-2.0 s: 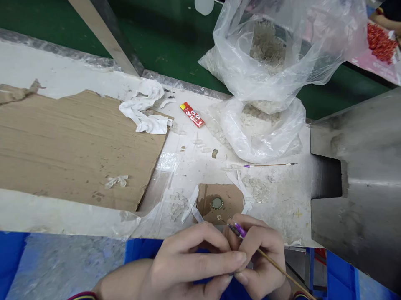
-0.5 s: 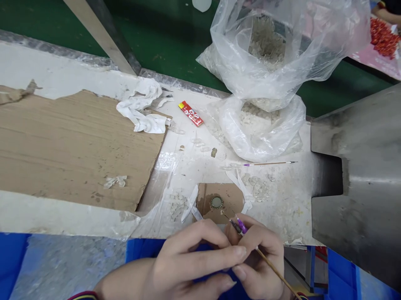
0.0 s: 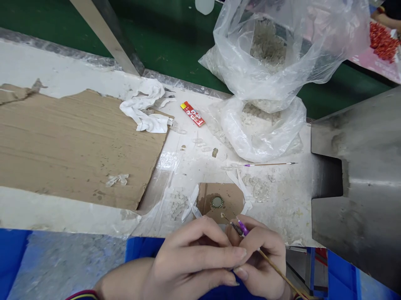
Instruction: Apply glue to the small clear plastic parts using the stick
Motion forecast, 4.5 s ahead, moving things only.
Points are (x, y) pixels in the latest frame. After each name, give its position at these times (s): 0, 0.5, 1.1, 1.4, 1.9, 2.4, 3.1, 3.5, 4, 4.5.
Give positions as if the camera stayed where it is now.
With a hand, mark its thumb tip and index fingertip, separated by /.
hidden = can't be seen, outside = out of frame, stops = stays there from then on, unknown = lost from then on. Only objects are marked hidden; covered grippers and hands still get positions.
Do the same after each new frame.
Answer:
wooden glue stick with purple tip: (268, 260) (267, 261) (270, 254) (285, 234) (256, 244) (256, 243) (260, 232) (283, 223) (296, 249) (285, 235)
small clear plastic part: (233, 268) (235, 271) (237, 236) (268, 196) hidden hidden hidden hidden hidden hidden
small clear plastic part: hidden hidden hidden hidden hidden (207, 207) (204, 209) (207, 218) (225, 238) (225, 234)
left hand: (233, 281)/(255, 260) (232, 274)/(259, 257) (238, 265)/(242, 222) (209, 168)/(214, 161) (202, 147)/(213, 150) (202, 206)/(220, 202) (202, 214)/(215, 200) (205, 219)/(221, 213) (231, 243)/(228, 234) (231, 219)/(230, 234)
right hand: (233, 278)/(238, 281) (223, 266)/(243, 276) (236, 232)/(237, 241) (266, 197)/(267, 198) (236, 203)/(235, 204) (227, 209)/(223, 214) (224, 202)/(221, 213) (252, 202)/(243, 206) (270, 236)/(250, 242) (276, 222)/(255, 238)

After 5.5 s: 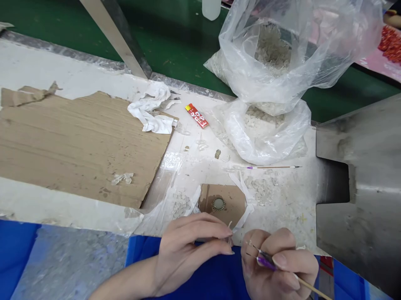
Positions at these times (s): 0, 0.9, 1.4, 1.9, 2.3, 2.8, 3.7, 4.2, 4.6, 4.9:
wooden glue stick with purple tip: (296, 277) (289, 274) (284, 276) (271, 262) (263, 253) (263, 255) (263, 256) (261, 257) (264, 257) (265, 254)
small clear plastic part: (230, 238) (230, 245) (230, 247) (230, 247) (229, 249) (230, 254) (232, 261) (233, 267) (232, 261) (233, 259)
left hand: (238, 245)/(238, 241) (240, 257)/(247, 226) (241, 262)/(250, 234) (241, 264)/(249, 230) (237, 267)/(246, 235) (236, 267)/(250, 239) (232, 266)/(257, 244) (226, 267)/(254, 251) (229, 266)/(247, 250) (237, 268)/(250, 247)
right hand: (291, 271)/(274, 265) (275, 263)/(256, 258) (269, 267)/(246, 252) unknown

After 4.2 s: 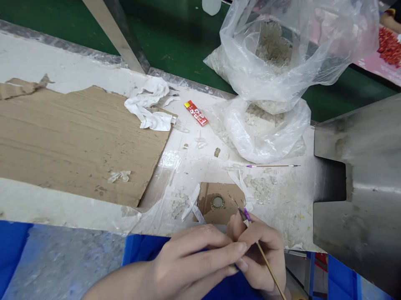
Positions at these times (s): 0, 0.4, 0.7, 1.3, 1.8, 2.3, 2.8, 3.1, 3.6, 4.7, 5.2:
wooden glue stick with purple tip: (263, 255) (265, 255) (266, 253) (279, 249) (290, 245) (248, 249) (247, 241) (285, 224) (275, 225) (308, 257) (285, 240)
small clear plastic part: (234, 265) (234, 259) (234, 258) (250, 223) hidden hidden hidden hidden hidden hidden hidden
small clear plastic part: hidden hidden hidden hidden hidden (211, 185) (205, 208) (216, 229) (230, 236) (227, 244) (230, 246)
left hand: (228, 266)/(256, 250) (230, 264)/(248, 248) (238, 266)/(252, 245) (232, 227)/(240, 198) (225, 172)/(229, 170) (201, 184)/(218, 180) (195, 208)/(217, 204) (223, 232)/(225, 228) (237, 238)/(240, 234) (233, 258)/(240, 240) (234, 256)/(238, 235)
right hand: (231, 262)/(238, 266) (233, 260)/(238, 267) (239, 261)/(236, 265) (251, 222)/(247, 227) (272, 205)/(258, 192) (223, 213)/(223, 217) (228, 213)/(229, 223) (272, 217)/(260, 231) (271, 215)/(255, 237) (274, 241)/(259, 255) (268, 224)/(259, 220)

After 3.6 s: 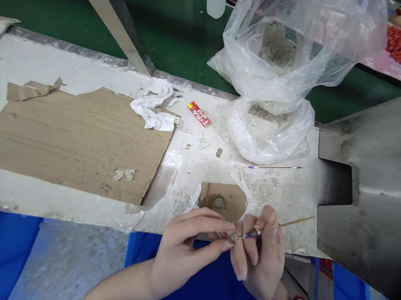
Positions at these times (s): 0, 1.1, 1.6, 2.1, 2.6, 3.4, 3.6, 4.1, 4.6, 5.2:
wooden glue stick with purple tip: (276, 227) (308, 259) (285, 242) (269, 257) (273, 255) (272, 258) (273, 257) (269, 258) (271, 258) (267, 259)
small clear plastic part: (230, 236) (227, 244) (229, 246) (235, 257) (236, 256) (238, 261) (238, 261) (238, 263) (238, 259) (239, 263)
left hand: (237, 238)/(239, 234) (233, 258)/(239, 240) (233, 257)/(237, 235) (242, 266)/(245, 242) (240, 267)/(253, 242) (241, 271)/(256, 248) (239, 270)/(259, 250) (232, 262)/(261, 252) (235, 264)/(254, 252) (237, 269)/(254, 263)
right hand: (271, 216)/(255, 238) (273, 242)/(258, 255) (269, 225)/(259, 220) (241, 257)/(236, 258) (239, 269)/(237, 269) (233, 275)/(246, 273) (230, 272)/(247, 270) (223, 271)/(244, 275) (235, 269)/(234, 272) (226, 264)/(236, 272)

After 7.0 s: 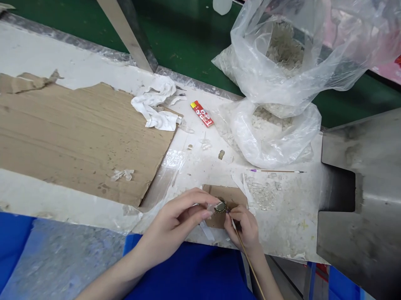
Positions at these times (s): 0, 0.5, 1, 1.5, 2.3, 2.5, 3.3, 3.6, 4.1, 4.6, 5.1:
wooden glue stick with purple tip: (246, 254) (296, 273) (323, 271) (326, 287) (266, 261) (274, 273) (281, 271) (284, 271) (281, 275) (279, 273) (272, 275)
small clear plastic part: (211, 208) (224, 246) (231, 256) (230, 264) (231, 266) (235, 269) (237, 273) (238, 275) (238, 281) (238, 281) (239, 285)
left hand: (209, 208)/(220, 206) (231, 258)/(230, 239) (244, 276)/(240, 244) (248, 286)/(243, 254) (238, 281)/(242, 251) (244, 281)/(249, 253) (246, 288)/(265, 258) (243, 291)/(264, 261) outside/(265, 269) (235, 292)/(264, 265) (232, 278)/(269, 275)
right hand: (228, 212)/(225, 222) (267, 249)/(265, 249) (273, 261)/(260, 262) (271, 269)/(259, 270) (239, 231)/(232, 229) (244, 269)/(240, 270) (246, 285)/(244, 284) (246, 285)/(244, 286) (242, 291)/(243, 292) (240, 284)/(242, 283) (226, 288)/(241, 297)

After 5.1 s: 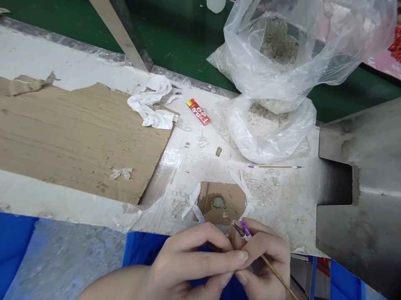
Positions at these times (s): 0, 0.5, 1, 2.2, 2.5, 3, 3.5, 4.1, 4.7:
wooden glue stick with purple tip: (267, 262) (269, 260) (267, 261) (275, 245) (249, 251) (241, 252) (298, 239) (311, 274) (316, 272)
small clear plastic part: (234, 272) (234, 260) (236, 265) hidden hidden hidden hidden hidden hidden
small clear plastic part: hidden hidden hidden hidden (204, 167) (196, 207) (211, 240) (220, 256) (220, 252)
left hand: (228, 266)/(262, 260) (232, 271)/(253, 252) (230, 277)/(249, 265) (201, 148)/(211, 152) (199, 167)/(210, 161) (200, 210)/(204, 201) (223, 253)/(223, 230) (245, 286)/(237, 247) (242, 282)/(234, 249)
right hand: (221, 276)/(237, 284) (236, 267)/(232, 275) (238, 271)/(233, 278) (259, 197)/(249, 189) (230, 208)/(227, 208) (220, 214)/(220, 210) (271, 222)/(259, 231) (269, 261)/(255, 271) (263, 252)/(250, 263)

